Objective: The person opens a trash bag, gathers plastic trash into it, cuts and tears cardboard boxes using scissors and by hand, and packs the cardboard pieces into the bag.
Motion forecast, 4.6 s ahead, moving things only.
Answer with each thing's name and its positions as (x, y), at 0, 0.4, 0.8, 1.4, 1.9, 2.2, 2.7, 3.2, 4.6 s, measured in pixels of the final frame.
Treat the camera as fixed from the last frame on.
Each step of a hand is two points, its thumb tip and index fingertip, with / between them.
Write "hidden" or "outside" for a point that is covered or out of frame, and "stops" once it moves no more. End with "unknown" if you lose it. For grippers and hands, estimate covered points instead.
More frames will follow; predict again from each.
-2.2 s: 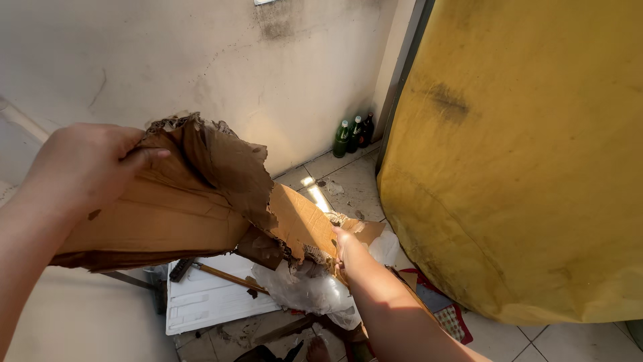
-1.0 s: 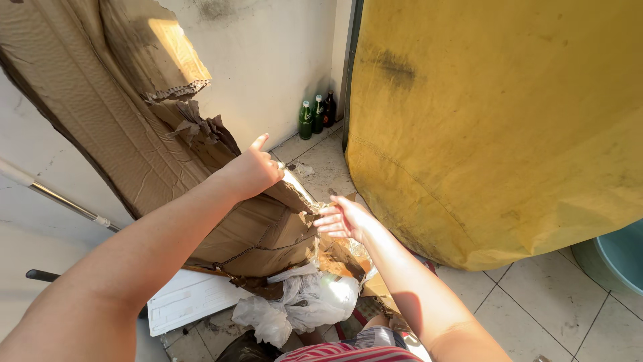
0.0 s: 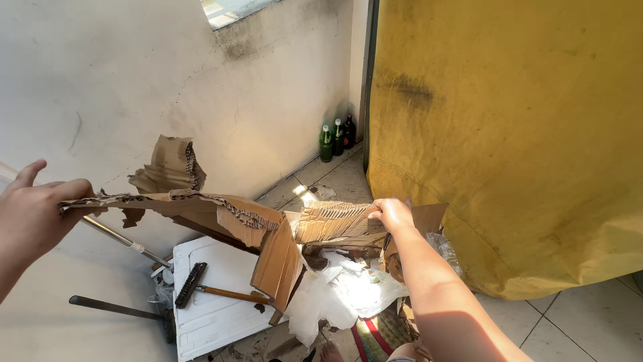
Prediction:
torn cardboard sheet with QR label: (206, 211) (199, 205) (191, 192) (278, 211) (267, 232) (304, 194) (197, 156) (78, 134) (499, 212)
torn cardboard box remnant: (377, 226) (370, 242) (372, 234) (396, 246) (387, 233) (376, 232) (397, 226) (367, 202) (383, 305)
left hand: (98, 206)/(90, 198) (125, 165)/(122, 158) (73, 196)/(93, 191) (289, 256)/(324, 202) (289, 233)/(316, 200) (273, 210)/(292, 183) (101, 168)/(112, 138) (58, 158)/(80, 137) (485, 284)/(410, 209)
right hand: (370, 215)/(375, 211) (340, 245)/(343, 227) (296, 217)/(301, 219) (322, 236)/(321, 231) (347, 235)/(349, 231) (359, 212)/(366, 212) (429, 207)/(435, 208) (345, 180)/(358, 179) (486, 244)/(454, 235)

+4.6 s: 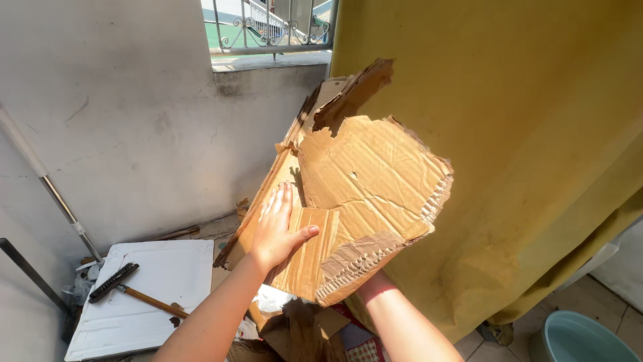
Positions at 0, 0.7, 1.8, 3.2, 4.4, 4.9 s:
torn cardboard sheet with QR label: (347, 196) (356, 226) (229, 232) outside (292, 348) outside
left hand: (320, 227)/(285, 179) (264, 253)/(267, 250) (188, 240)/(198, 237) outside outside outside
right hand: (345, 226)/(329, 222) (383, 240)/(357, 231) (251, 315)/(237, 295) (265, 359)/(274, 346) outside (376, 359)/(377, 350)

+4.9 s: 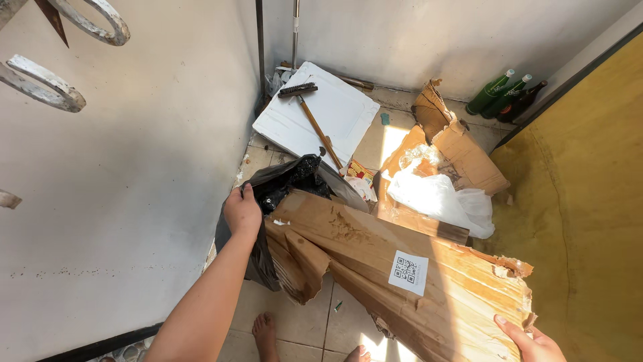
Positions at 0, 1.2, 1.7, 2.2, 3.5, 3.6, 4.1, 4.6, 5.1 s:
torn cardboard sheet with QR label: (397, 266) (282, 231) (274, 264) (255, 319) (369, 247) (371, 241) (387, 220) (390, 215) (331, 257)
black trash bag: (276, 216) (266, 231) (283, 262) (283, 300) (355, 246) (356, 239) (370, 212) (370, 209) (314, 256)
white plastic bag: (440, 199) (440, 199) (440, 199) (440, 199) (440, 199) (440, 199) (463, 176) (444, 176) (441, 118)
small folded cardboard piece: hidden (323, 227) (344, 233) (296, 250) (355, 215) (358, 211) (359, 200) (372, 194) (356, 214)
left hand: (246, 185)/(248, 195) (266, 230)/(273, 238) (211, 263)/(220, 264) unknown
right hand: (502, 322)/(501, 314) (286, 231)/(291, 235) (346, 259)/(340, 266) (378, 302)/(371, 317) (398, 249)/(395, 242) (403, 241)/(402, 236) (437, 213)/(461, 190) (438, 199)/(441, 197) (452, 125)/(441, 119)

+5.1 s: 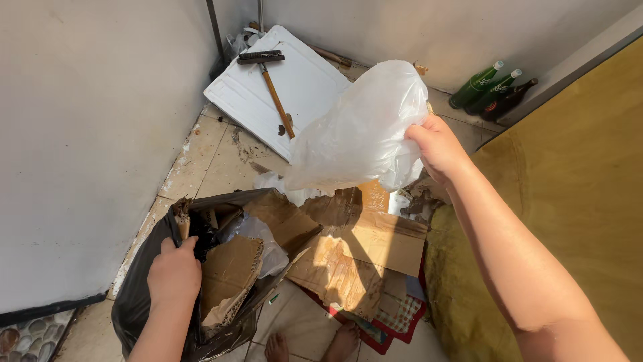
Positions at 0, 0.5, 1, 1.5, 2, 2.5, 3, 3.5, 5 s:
torn cardboard sheet with QR label: (229, 280) (180, 345) outside outside outside outside outside outside outside
black trash bag: (206, 277) (131, 283) outside outside outside (170, 347) (179, 350) (248, 339) (238, 335)
white plastic bag: (362, 131) (182, 309) (165, 304) (188, 288) (197, 284) (197, 286) (177, 279) (240, 273) outside
small folded cardboard piece: (284, 221) (245, 248) (198, 281) (217, 268) (234, 256) (250, 246) (241, 216) (307, 242) (246, 308)
left hand: (192, 261)/(191, 239) (101, 325)/(103, 303) outside/(83, 341) outside/(93, 341) (143, 357)/(128, 320) (133, 355)/(135, 316) outside/(94, 345) outside/(193, 346) outside/(269, 321)
right hand: (402, 134)/(390, 124) (166, 324)/(169, 286) (163, 281)/(186, 270) (142, 336)/(169, 304) (176, 315)/(182, 301) (267, 309)/(276, 318) (286, 273)/(283, 274) (346, 289)/(343, 294) (324, 267)/(322, 254)

